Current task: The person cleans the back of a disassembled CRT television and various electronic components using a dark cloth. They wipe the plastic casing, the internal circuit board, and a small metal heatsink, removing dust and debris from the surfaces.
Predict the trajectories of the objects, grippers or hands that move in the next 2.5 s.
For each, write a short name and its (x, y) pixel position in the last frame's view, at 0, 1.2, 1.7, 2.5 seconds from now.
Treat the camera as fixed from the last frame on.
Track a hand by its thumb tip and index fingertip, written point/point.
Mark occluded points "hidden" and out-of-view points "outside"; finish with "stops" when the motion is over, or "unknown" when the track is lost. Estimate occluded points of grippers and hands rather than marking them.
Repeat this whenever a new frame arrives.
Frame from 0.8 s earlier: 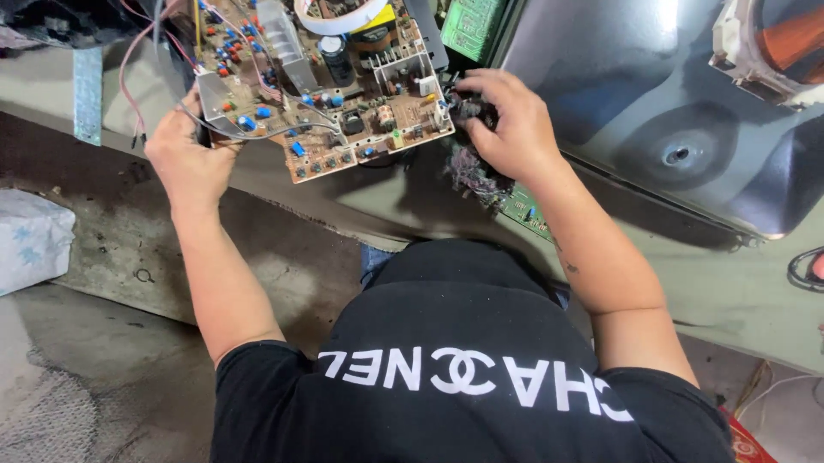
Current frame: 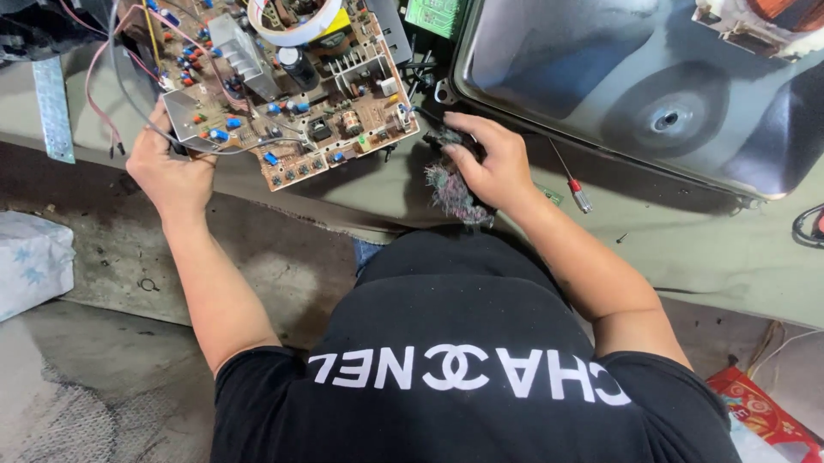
large brown circuit board: (291, 80) (289, 85) (273, 69) (288, 66)
dark cleaning cloth: (455, 183) (419, 90) (392, 103) (506, 146)
left hand: (201, 131)/(173, 96) (206, 126)/(176, 95) (223, 128)/(178, 102) (204, 101)/(192, 85)
right hand: (448, 145)/(446, 120) (423, 53)/(425, 32) (383, 82)/(389, 60) (516, 148)/(517, 128)

